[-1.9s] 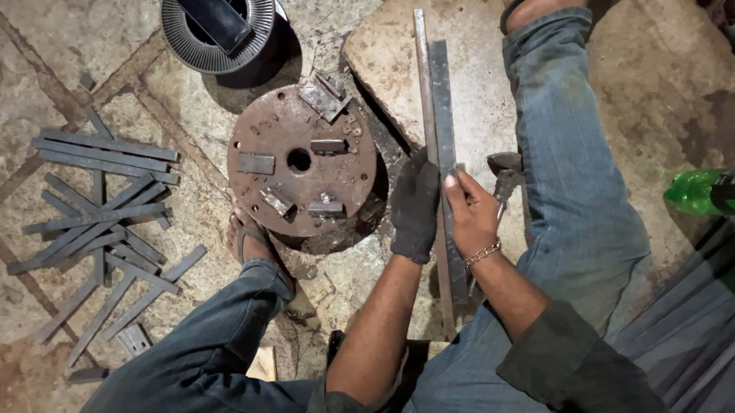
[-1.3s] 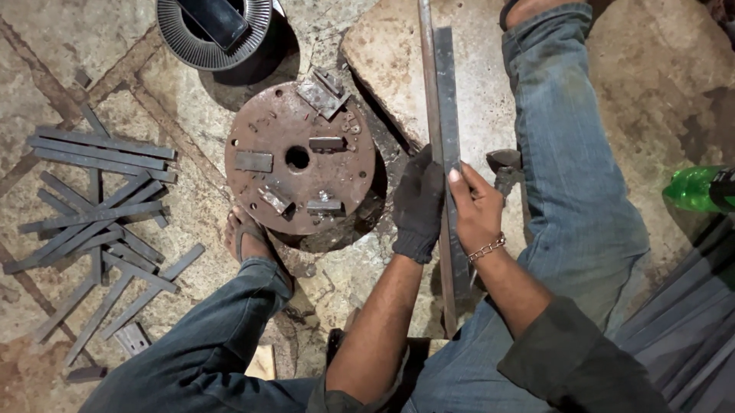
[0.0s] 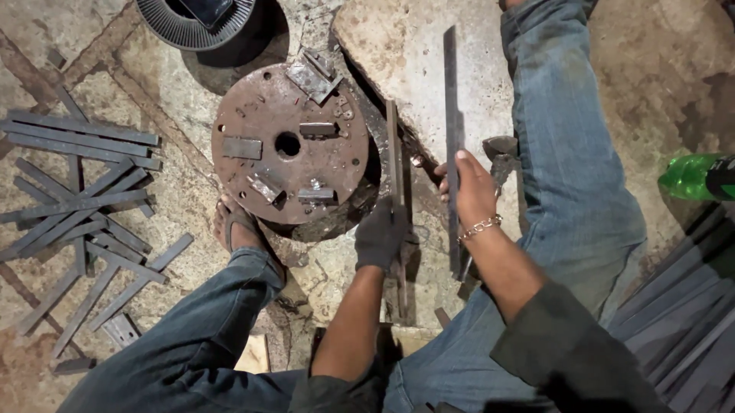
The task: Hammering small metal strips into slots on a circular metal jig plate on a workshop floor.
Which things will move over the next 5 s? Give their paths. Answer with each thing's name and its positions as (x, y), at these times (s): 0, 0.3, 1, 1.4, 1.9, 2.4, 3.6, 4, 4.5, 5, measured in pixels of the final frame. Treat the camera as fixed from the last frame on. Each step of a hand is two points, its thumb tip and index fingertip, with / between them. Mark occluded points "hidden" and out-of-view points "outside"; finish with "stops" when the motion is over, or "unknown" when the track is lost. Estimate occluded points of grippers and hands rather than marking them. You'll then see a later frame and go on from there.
flat blue-gray metal strip: (452, 153) (453, 170) (444, 154) (446, 145) (445, 156) (442, 190) (445, 97) (436, 118) (436, 117) (424, 139)
long rusty metal bar: (397, 209) (394, 229) stops
metal-handled hammer: (489, 195) (489, 195) (493, 212) (488, 220) (458, 192) (481, 155) (485, 165) (470, 171) (451, 180) (458, 131)
left hand: (401, 205)/(391, 200) (401, 230)/(388, 232) (438, 201)/(440, 216) (437, 192)/(444, 216) (439, 206)/(439, 226) (436, 236)/(444, 259) (439, 154)/(458, 151) (432, 185)/(424, 191) (432, 193)/(426, 199) (416, 215)/(416, 218)
right hand: (460, 155)/(447, 156) (447, 167)/(453, 163) (481, 191)/(524, 184) (482, 210)/(495, 209) (450, 194)/(465, 205) (475, 160)/(483, 174) (481, 151)/(475, 176) (462, 172)/(466, 195) (444, 185)/(460, 197) (453, 141)/(467, 156)

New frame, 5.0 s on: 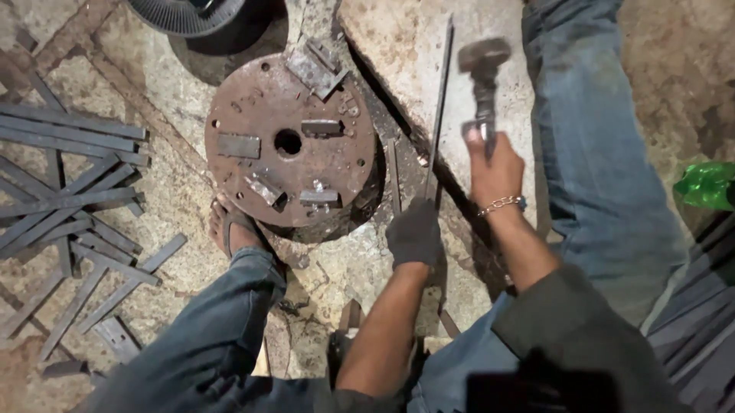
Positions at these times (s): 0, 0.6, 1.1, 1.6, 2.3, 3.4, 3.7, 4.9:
flat blue-gray metal strip: (438, 128) (449, 147) (444, 141) (453, 114) (453, 107) (452, 109) (448, 101) (466, 145)
metal-handled hammer: (486, 128) (487, 107) (478, 123) (523, 140) (488, 148) (488, 159) (494, 161) (505, 148)
left hand: (427, 210)/(426, 213) (437, 231)/(429, 236) (432, 226)/(428, 228) (444, 181)/(435, 187) (444, 193)/(434, 194) (439, 193)/(434, 193) (439, 186)/(434, 186) (412, 226)/(403, 227)
right hand: (471, 133)/(484, 149) (474, 113)/(486, 130) (466, 125)/(480, 141) (512, 133)/(510, 160) (475, 151)/(486, 165) (470, 162)/(479, 171) (480, 161)/(495, 173) (466, 153)/(469, 160)

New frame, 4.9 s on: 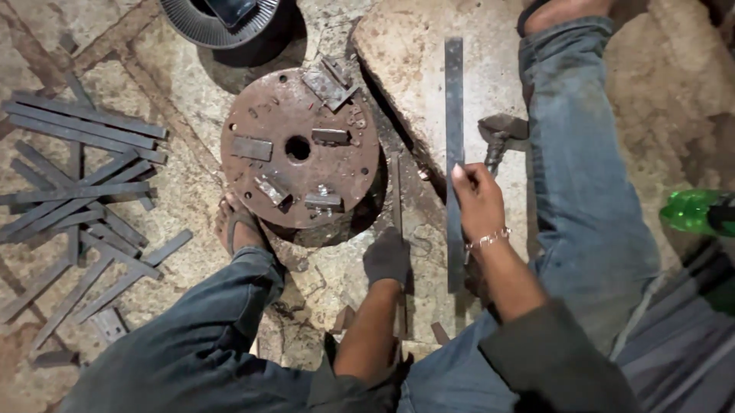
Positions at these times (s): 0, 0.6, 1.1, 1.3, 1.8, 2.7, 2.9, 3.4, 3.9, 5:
flat blue-gray metal strip: (455, 164) (451, 172) (444, 158) (444, 157) (445, 154) (437, 154) (436, 154) (441, 151) (445, 141) (442, 151)
long rusty metal bar: (400, 244) (417, 168) (430, 163) (430, 163) (432, 160) (422, 160) (423, 161) (427, 160) (431, 155) (428, 162)
left hand: (404, 240)/(396, 241) (420, 160)/(412, 137) (426, 150)/(421, 136) (424, 149)/(421, 136) (426, 148)/(425, 137) (414, 143)/(419, 141) (415, 143)/(418, 136) (422, 147)/(423, 137) (424, 144)/(426, 135) (419, 145)/(424, 142)
right hand: (454, 171)/(457, 178) (454, 169)/(453, 179) (445, 161)/(445, 171) (445, 160)/(445, 171) (441, 162)/(444, 167) (438, 162)/(439, 160) (438, 165)/(438, 161) (441, 161)/(440, 158) (446, 158)/(446, 154) (441, 163)/(442, 158)

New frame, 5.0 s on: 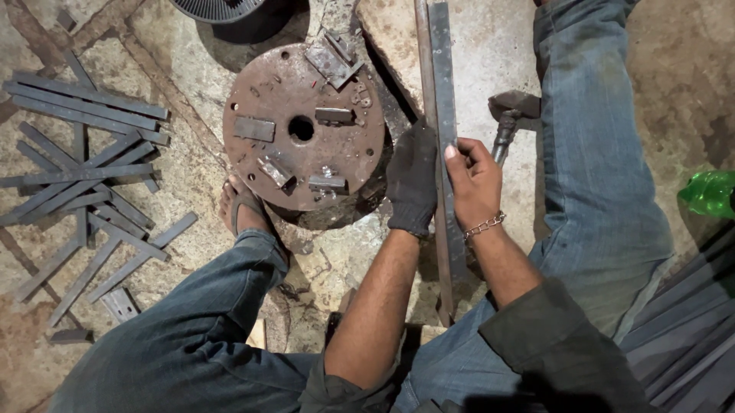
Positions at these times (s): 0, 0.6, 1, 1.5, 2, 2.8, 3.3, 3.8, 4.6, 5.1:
flat blue-gray metal strip: (449, 139) (461, 128) (470, 128) (455, 140) (443, 177) (346, 159) (344, 149) (347, 161) (355, 156) (352, 155)
long rusty metal bar: (434, 149) (444, 140) (450, 142) (429, 154) (416, 230) (426, 216) stops
metal-handled hammer: (497, 155) (497, 155) (497, 155) (497, 155) (497, 155) (502, 155) (514, 151) (382, 147) (387, 155) (395, 136)
left hand: (424, 132)/(430, 128) (441, 128)/(444, 113) (443, 132)/(443, 112) (427, 142)/(422, 134) (419, 223)/(410, 226) (361, 215)/(340, 192) (340, 201)/(340, 206) (343, 201)/(341, 217) stops
right hand: (448, 151)/(449, 146) (461, 151)/(462, 145) (468, 154)/(467, 146) (457, 153)/(458, 148) (443, 159)/(440, 160) (482, 150)/(521, 139) (508, 154)/(524, 151) (381, 155)/(401, 148) (390, 169)/(410, 159) (398, 152)/(404, 141)

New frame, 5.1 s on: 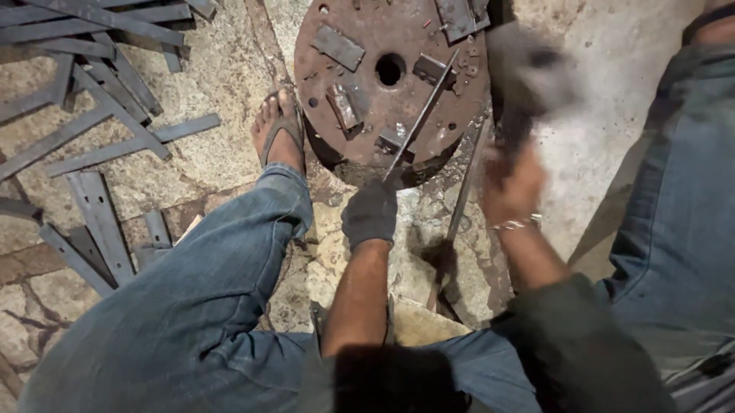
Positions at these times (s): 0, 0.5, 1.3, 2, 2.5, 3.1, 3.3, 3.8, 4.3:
flat blue-gray metal strip: (418, 126) (420, 124) (416, 125) (417, 115) (567, 161) (700, 239) (706, 245) (687, 235) (625, 194)
long rusty metal bar: (458, 212) (458, 212) (458, 212) (458, 212) (458, 212) (458, 233) (452, 231) (516, 187) (559, 176)
metal-handled hammer: (514, 138) (510, 152) (512, 128) (569, 201) (631, 228) stops
left hand: (391, 179)/(380, 194) (395, 175)/(384, 195) (395, 175)/(381, 196) (404, 170)/(395, 179) (555, 208)/(535, 205) (497, 218)/(466, 210) (484, 217)/(462, 198) (564, 189)/(542, 150) (638, 139)/(622, 106)
right hand: (497, 152)/(506, 142) (475, 159)/(480, 167) (483, 141)/(485, 154) (556, 194)/(571, 198) (566, 171)/(537, 175) (733, 265)/(664, 213) (734, 269)/(673, 216) (710, 260)/(659, 207) (623, 218)/(614, 192)

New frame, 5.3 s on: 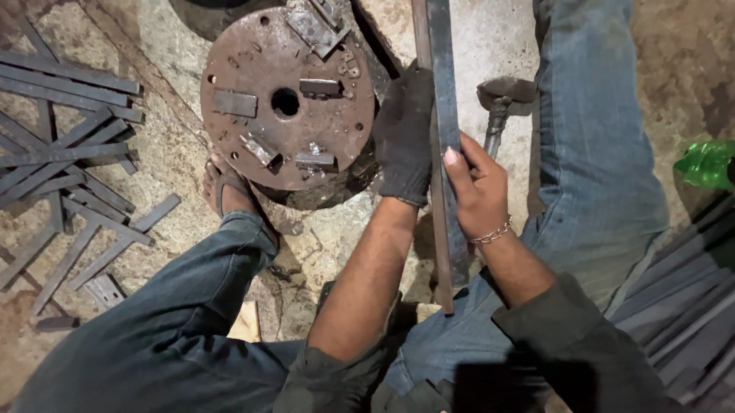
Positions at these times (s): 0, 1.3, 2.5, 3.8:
flat blue-gray metal strip: (448, 132) (446, 123) (446, 124) (442, 149)
left hand: (418, 78)/(427, 74) (420, 77)/(426, 79) (413, 77)/(422, 75) (414, 92)/(418, 95)

